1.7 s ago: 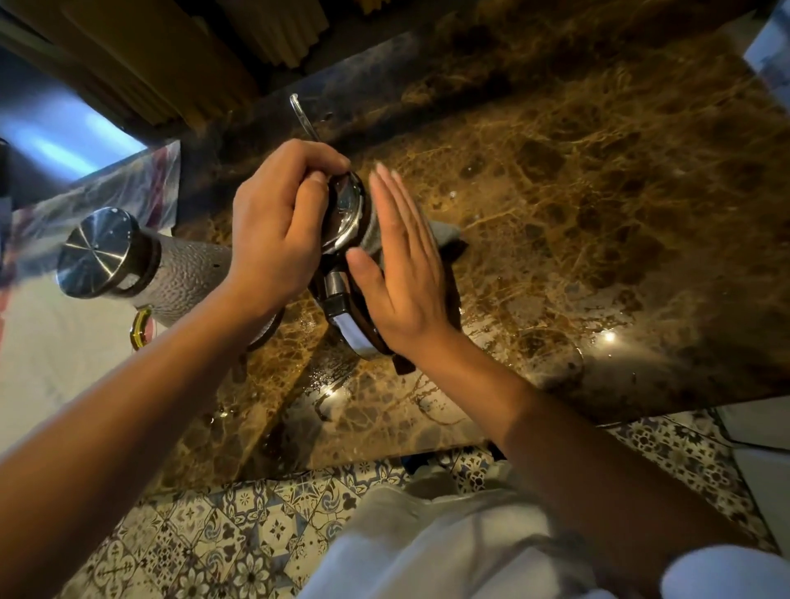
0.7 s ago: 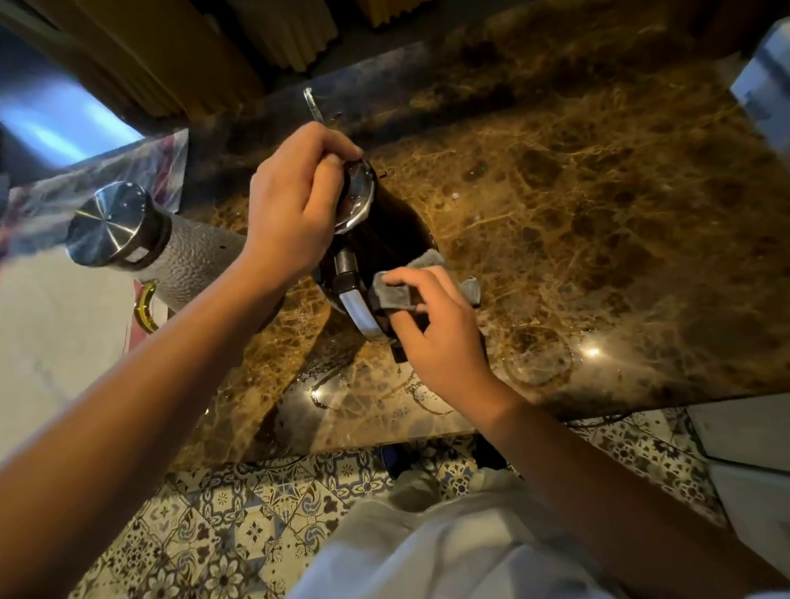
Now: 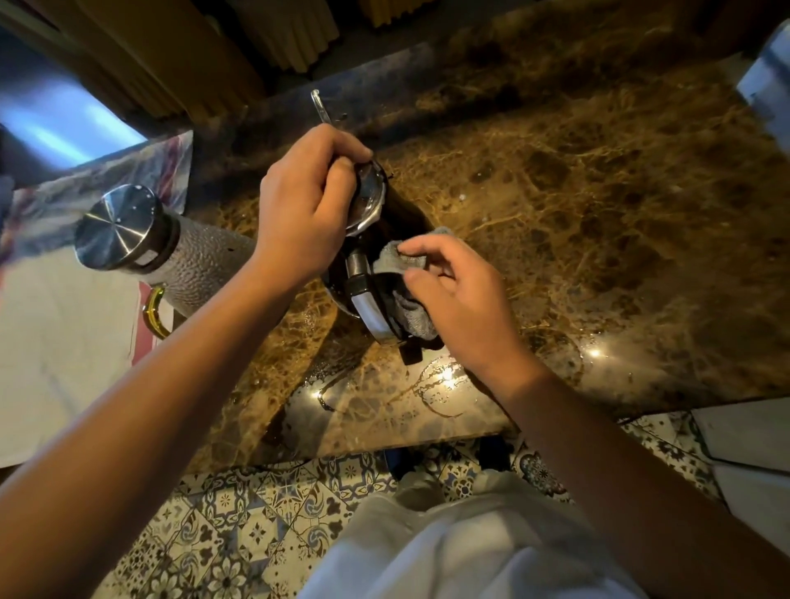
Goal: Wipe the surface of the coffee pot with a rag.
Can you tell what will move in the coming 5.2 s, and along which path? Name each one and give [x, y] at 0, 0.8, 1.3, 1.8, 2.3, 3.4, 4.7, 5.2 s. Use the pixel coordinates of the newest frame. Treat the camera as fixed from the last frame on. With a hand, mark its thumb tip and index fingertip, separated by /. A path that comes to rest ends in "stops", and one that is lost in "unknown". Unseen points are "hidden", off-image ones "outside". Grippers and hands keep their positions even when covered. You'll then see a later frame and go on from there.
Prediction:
black gooseneck coffee pot: [377, 241] [380, 245] [382, 259] [386, 256] [380, 254] [391, 264] [387, 267] [388, 270]
gray rag: [410, 282] [434, 307] [459, 289] [455, 254] [458, 297] [474, 278] [456, 326] [494, 252]
left hand: [339, 157]/[359, 152] [344, 167]/[363, 158] [352, 193]/[374, 182] [358, 194]/[382, 187] [361, 192]/[386, 181] [388, 195]/[407, 188] [384, 175]/[404, 180] [382, 177]/[406, 177]
right hand: [410, 269]/[403, 254] [435, 300]/[436, 298] [455, 252]/[445, 248] [428, 214]/[425, 214] [454, 256]/[456, 260] [454, 278]/[453, 250] [459, 313]/[455, 296] [466, 247]/[450, 231]

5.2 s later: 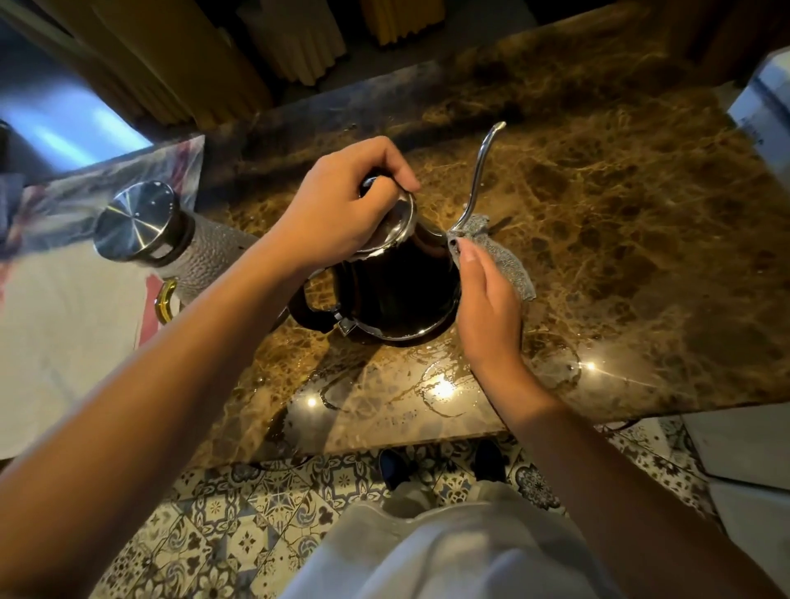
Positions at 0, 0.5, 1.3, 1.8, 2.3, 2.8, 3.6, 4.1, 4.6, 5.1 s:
black gooseneck coffee pot: [395, 269] [396, 266] [395, 266] [400, 262] [403, 257] [391, 242] stops
gray rag: [496, 257] [440, 254] [453, 278] [498, 218] [485, 234] [492, 277] [451, 307] [497, 288] [470, 298] [451, 305]
left hand: [393, 181]/[415, 181] [385, 179]/[406, 182] [386, 183]/[408, 185] [427, 201]/[394, 170] [428, 196]/[401, 169] [404, 173]/[396, 154] [404, 168]/[394, 157] [413, 172]/[406, 169] [417, 201]/[412, 166] [437, 186]/[408, 150]
right hand: [469, 251]/[454, 236] [444, 211]/[418, 196] [454, 266]/[445, 231] [483, 183]/[467, 149] [478, 192]/[468, 198] [506, 261]/[513, 246] [458, 269]/[448, 245] [506, 257]/[490, 235] [472, 301]/[450, 283] [462, 321]/[433, 290]

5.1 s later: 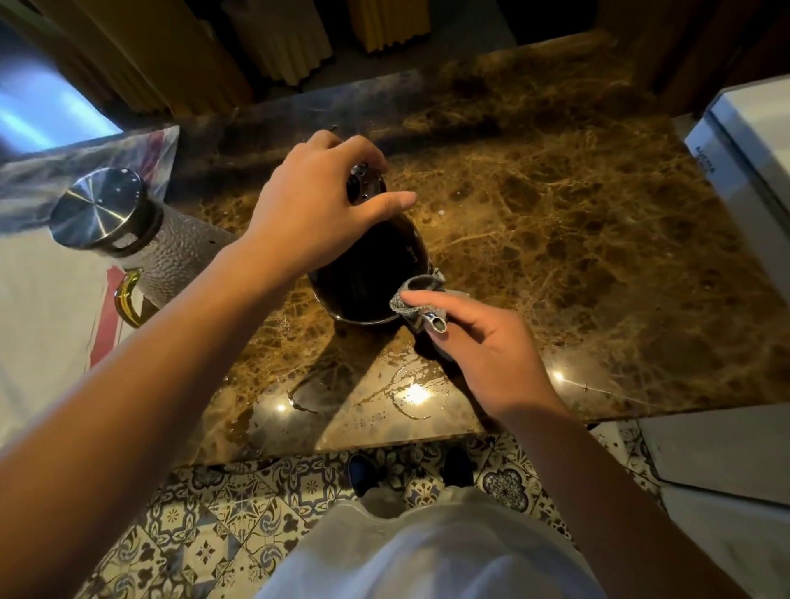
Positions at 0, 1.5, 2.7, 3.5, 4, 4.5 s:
gray rag: [422, 306] [407, 240] [408, 240] [413, 248] [402, 221] [393, 209]
left hand: [413, 189]/[385, 153] [355, 178]/[358, 163] [351, 176]/[362, 177] stops
right hand: [433, 323]/[405, 291] [403, 229]/[418, 218] [405, 224]/[398, 223] [403, 230]/[382, 233] [396, 203]/[384, 214] [393, 198]/[381, 213]

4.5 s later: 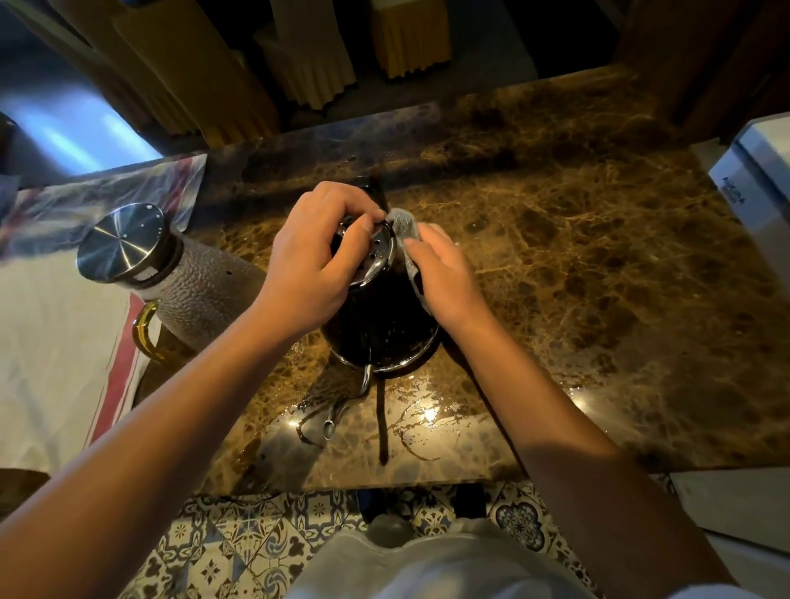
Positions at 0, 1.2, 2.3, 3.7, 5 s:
black gooseneck coffee pot: [377, 296] [381, 295] [383, 284] stops
gray rag: [407, 245] [419, 253] [441, 287] [410, 366] [447, 366]
left hand: [365, 218]/[376, 216] [363, 221]/[375, 213] [361, 202]/[380, 197] stops
right hand: [407, 235]/[396, 247] [407, 244]/[400, 250] [432, 276]/[439, 262] [422, 362]/[415, 348] [445, 336]/[446, 324]

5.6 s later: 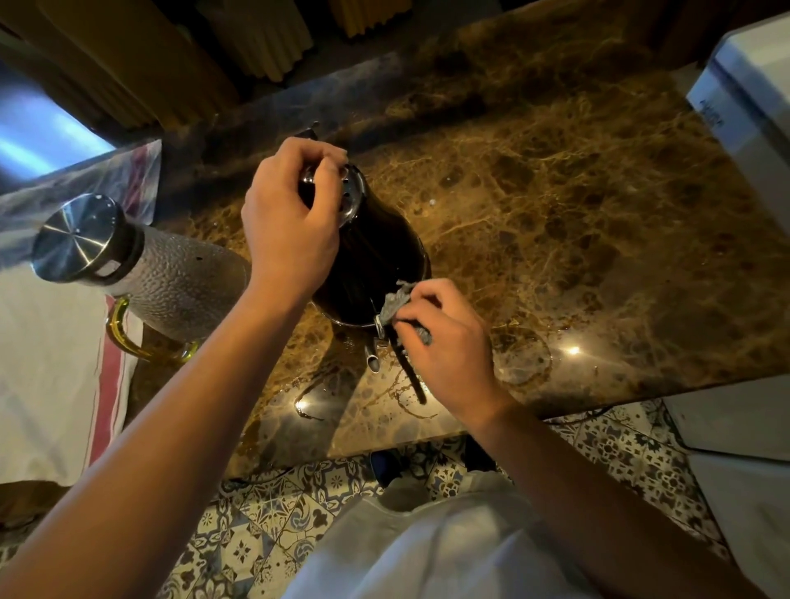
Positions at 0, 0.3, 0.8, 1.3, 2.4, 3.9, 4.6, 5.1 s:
black gooseneck coffee pot: [362, 247] [362, 248] [363, 254] [364, 256] [367, 258] [369, 256] [394, 237] [395, 226]
gray rag: [400, 309] [400, 323] [435, 326] [444, 255] [404, 364] [430, 229] [495, 222] [517, 262]
left hand: [322, 155]/[335, 153] [323, 160]/[335, 153] [335, 175]/[355, 170] [339, 186]/[359, 185] [337, 178]/[360, 179] [375, 184]/[362, 151] [405, 212]/[371, 135] [374, 198]/[333, 148]
right hand: [402, 318]/[401, 317] [399, 326]/[398, 325] [429, 298]/[429, 295] [419, 224]/[411, 218] [399, 327]/[406, 334] [384, 180]/[378, 132] [449, 176]/[441, 157] [478, 208]/[478, 180]

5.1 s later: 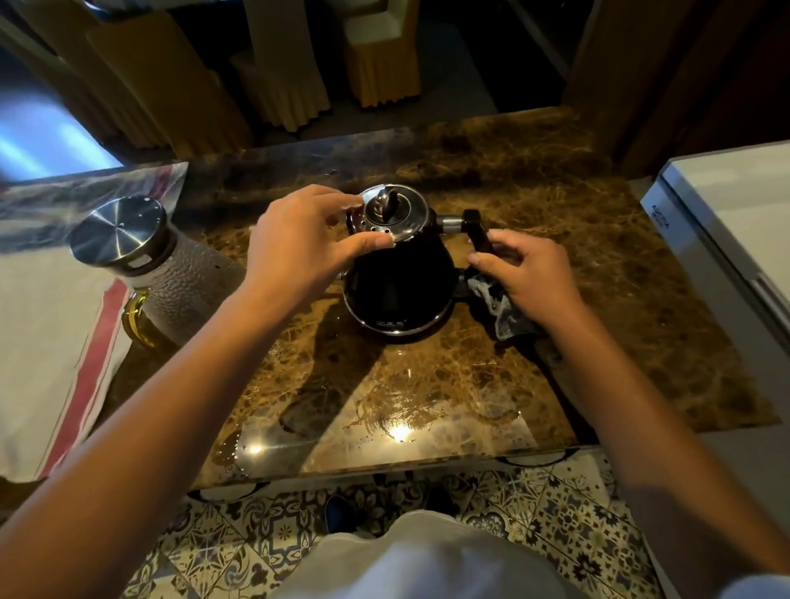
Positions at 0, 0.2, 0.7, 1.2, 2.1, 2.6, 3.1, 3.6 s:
black gooseneck coffee pot: [399, 263] [391, 262] [375, 260] [366, 247] stops
gray rag: [500, 306] [489, 343] [425, 379] [427, 356] [375, 319] [441, 381] [563, 271] [672, 285]
left hand: [394, 233]/[362, 192] [378, 231]/[349, 189] [353, 222]/[342, 176] [335, 216]/[312, 173] [373, 249]/[389, 261] [434, 289]/[444, 288] [526, 224]/[524, 229] [592, 227]/[599, 239]
right hand: [472, 257]/[473, 236] [452, 297]/[454, 269] [380, 327]/[387, 323] [397, 312]/[391, 289] [401, 285]/[399, 274] [465, 332]/[447, 338] [638, 230]/[640, 224] [695, 220]/[692, 214]

